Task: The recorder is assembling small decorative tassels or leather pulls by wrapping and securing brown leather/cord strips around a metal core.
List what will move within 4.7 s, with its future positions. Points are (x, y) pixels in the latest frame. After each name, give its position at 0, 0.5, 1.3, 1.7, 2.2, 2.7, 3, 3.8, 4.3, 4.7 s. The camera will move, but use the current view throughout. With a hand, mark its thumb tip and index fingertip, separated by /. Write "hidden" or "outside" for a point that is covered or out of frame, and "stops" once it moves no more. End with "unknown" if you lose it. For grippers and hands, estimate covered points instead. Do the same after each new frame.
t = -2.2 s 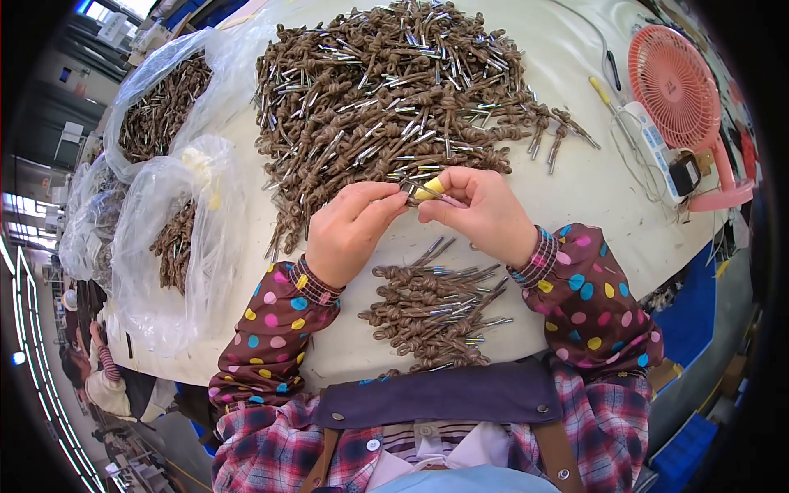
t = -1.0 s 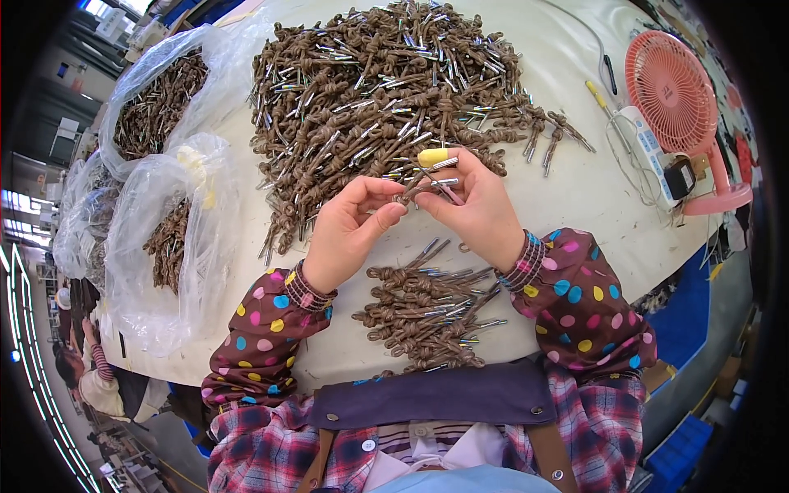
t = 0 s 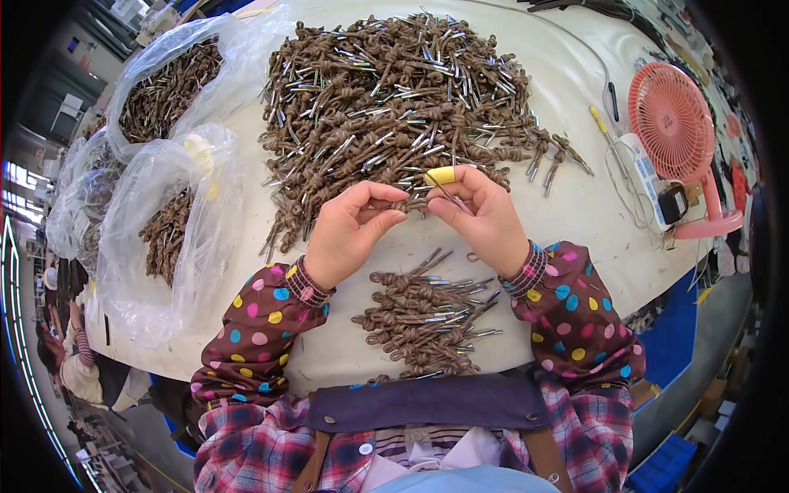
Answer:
pink thread snips: (451, 197) (445, 204) (436, 217) (434, 220) (438, 213) (426, 275) (424, 283) (455, 209) (440, 218) (435, 219)
brown knotted cord with metal tips: (415, 203) (415, 206) (405, 214) (408, 216) (410, 212) (400, 278) (397, 283) hidden hidden hidden
brown knotted cord with metal tips: hidden hidden hidden hidden hidden (345, 228) (345, 229) (406, 210) (407, 212) (399, 218)
left hand: (400, 217)/(400, 197) (399, 216)/(401, 202) (393, 207)/(391, 203) (398, 210)/(397, 205) (393, 203)/(392, 201) (324, 222)/(321, 209) (342, 240)/(341, 215) (395, 220)/(391, 199) (392, 209)/(393, 199) (390, 206)/(387, 209)
right hand: (431, 208)/(431, 175) (429, 211)/(433, 184) (427, 228)/(449, 206) (422, 225)/(448, 216) (428, 221)/(443, 202) (431, 275)/(426, 263) (431, 284)/(421, 273) (437, 213)/(436, 204) (427, 226)/(432, 210) (427, 224)/(451, 204)

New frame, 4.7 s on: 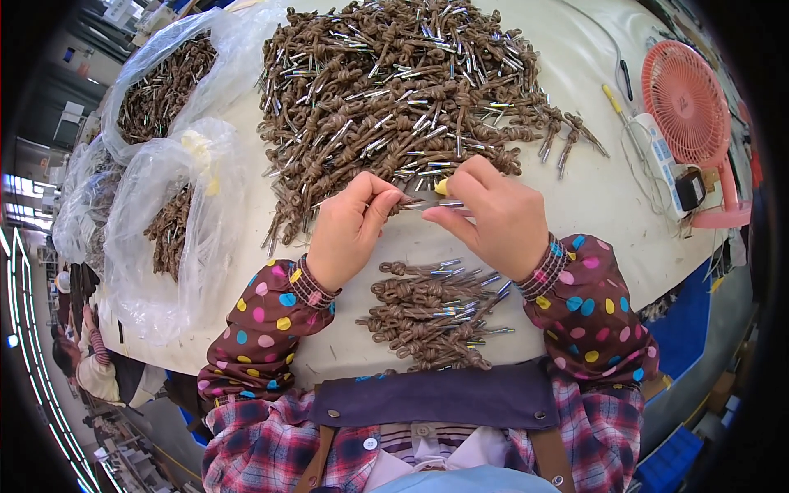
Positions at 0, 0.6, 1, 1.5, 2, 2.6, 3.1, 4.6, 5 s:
pink thread snips: (441, 206) (434, 207) (431, 206) (450, 182) (450, 192) (448, 192) (445, 204) (458, 188) (444, 208)
brown knotted cord with metal tips: (404, 206) (407, 209) (408, 211) (423, 197) (418, 192) stops
left hand: (394, 192)/(392, 196) (400, 197)/(396, 200) (398, 195)/(395, 199) (409, 213)/(408, 196) (404, 211)/(409, 180) (392, 196)/(393, 177) (399, 209)/(405, 176) (390, 191)/(386, 188) (398, 195)/(392, 189)
right hand: (433, 211)/(459, 189) (429, 216)/(457, 206) (432, 215)/(456, 201) (432, 194)/(433, 191) (431, 197)/(437, 186) (431, 203)/(431, 184) (440, 211)/(442, 180) (437, 195)/(458, 169) (427, 219)/(455, 198)

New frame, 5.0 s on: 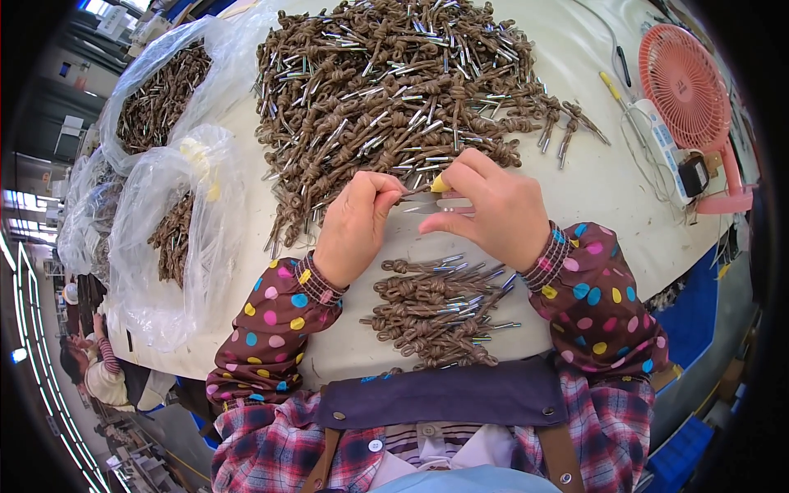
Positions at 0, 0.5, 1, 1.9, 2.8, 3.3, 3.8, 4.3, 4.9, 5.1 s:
pink thread snips: (441, 203) (435, 200) (433, 200) (447, 188) (439, 283) (457, 195) (451, 193) (451, 200) (437, 204) (436, 205)
brown knotted cord with metal tips: (411, 194) (410, 198) (410, 199) (408, 191) (413, 283) hidden hidden hidden hidden hidden
brown knotted cord with metal tips: hidden hidden hidden hidden (328, 212) (391, 197) (412, 193) (413, 202) (405, 206) (405, 207)
left hand: (396, 193)/(389, 187) (399, 195)/(392, 189) (400, 197)/(393, 191) (395, 207)/(401, 181) (332, 229)/(321, 211) (345, 194)/(358, 189) (388, 204)/(393, 177) (398, 201)/(399, 193) (394, 193)/(393, 197) (394, 195)/(396, 200)
right hand: (425, 215)/(452, 193) (423, 211)/(454, 197) (422, 210)/(454, 198) (436, 196)/(448, 181) (442, 275)/(448, 263) (442, 206)/(430, 171) (440, 199)/(444, 191) (427, 208)/(441, 216) (425, 213)/(453, 197) (427, 216)/(454, 202)

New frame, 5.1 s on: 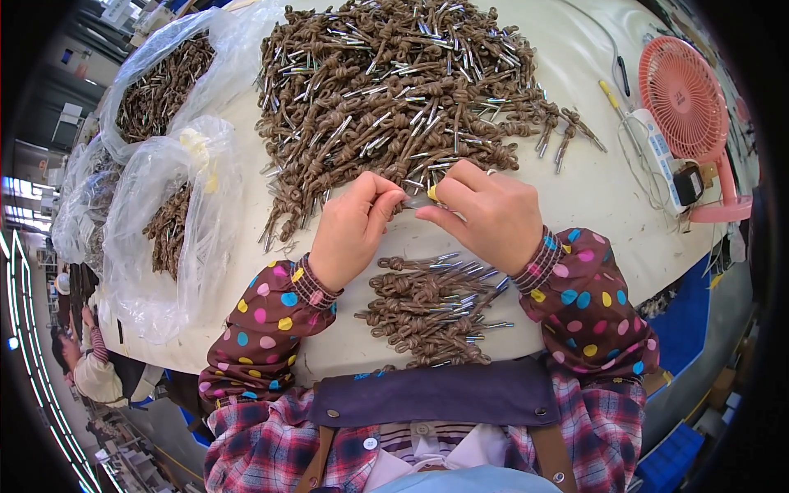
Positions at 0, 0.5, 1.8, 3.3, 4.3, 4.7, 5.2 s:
pink thread snips: (434, 203) (436, 203) (440, 199) (441, 200) (446, 195) (452, 173) (436, 198)
brown knotted cord with metal tips: (403, 205) (405, 208) (410, 204) (415, 208) (419, 211) (422, 219) (425, 215)
left hand: (393, 192)/(394, 197) (393, 193)/(393, 198) (390, 194)/(396, 187) (401, 211)/(382, 207) (399, 212)/(388, 213) (395, 210)/(374, 203) (392, 208)/(371, 198)
right hand: (425, 214)/(453, 201) (429, 213)/(454, 198) (427, 212)/(440, 191) (428, 204)/(429, 187) (428, 200)/(432, 171) (432, 189)/(428, 165) (436, 204)/(432, 154)

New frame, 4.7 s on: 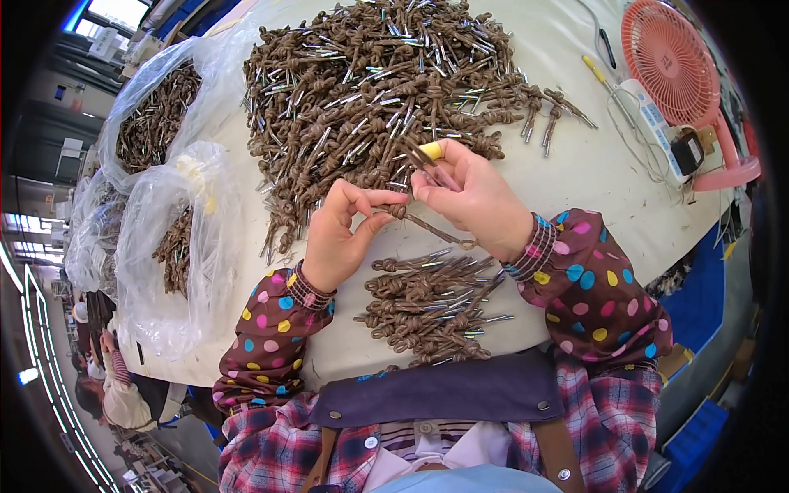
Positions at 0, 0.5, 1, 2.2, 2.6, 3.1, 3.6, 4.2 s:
pink thread snips: (434, 169) (421, 196) (424, 194) (438, 185) (433, 197) (423, 203) (421, 207) (437, 181)
brown knotted cord with metal tips: (412, 218) (414, 214) (414, 207) (404, 198) (405, 210) (394, 209) (397, 212) (405, 205)
left hand: (384, 212)/(362, 208) (381, 211)/(359, 204) (385, 207)/(366, 200) (383, 205)/(381, 188) (393, 209)/(393, 192) (385, 198)/(387, 201) (386, 200)/(387, 202) (375, 202)/(372, 191)
right hand: (414, 187)/(410, 164) (422, 202)/(411, 153) (422, 203)/(413, 171) (419, 197)/(421, 169) (414, 209)/(417, 172) (415, 213)/(441, 194) (415, 217)/(443, 201) (415, 194)/(426, 196)

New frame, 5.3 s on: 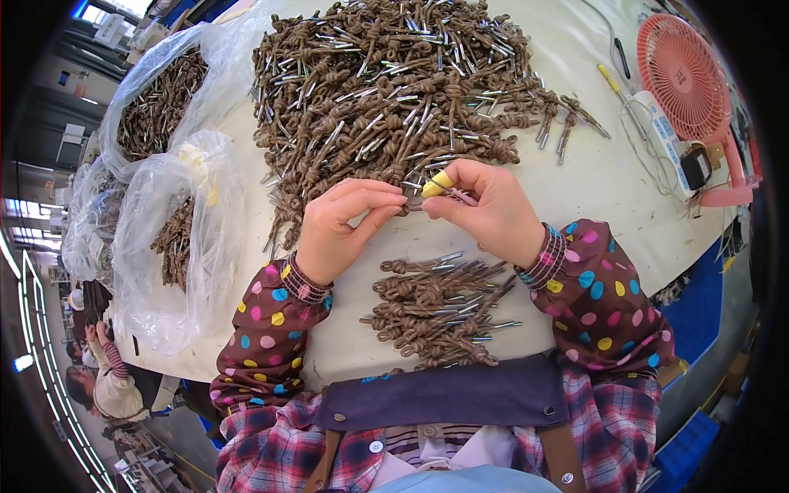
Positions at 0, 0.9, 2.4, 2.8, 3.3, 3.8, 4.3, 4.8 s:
pink thread snips: (455, 192) (433, 208) (461, 180) (459, 178) (476, 191) (475, 170) (497, 158) (495, 148)
brown knotted cord with metal tips: (413, 207) (404, 212) (413, 188) (409, 202) hidden hidden hidden hidden
small bunch of brown knotted cords: (432, 311) (432, 311) (432, 311) (432, 311) (432, 311) (456, 307) (236, 227) (164, 254)
left hand: (394, 208)/(399, 197) (395, 207)/(388, 202) (393, 207)/(399, 184) (390, 208)/(408, 194) (425, 338)/(429, 246) (436, 318)/(464, 283) (247, 251)/(231, 195) (321, 305)/(312, 251)
right hand: (427, 207)/(433, 196) (428, 219)/(456, 203) (431, 189)/(436, 173) (433, 195)/(440, 181) (447, 229)/(456, 211) (449, 181)/(459, 175) (478, 170)/(483, 165) (478, 158)/(480, 157)

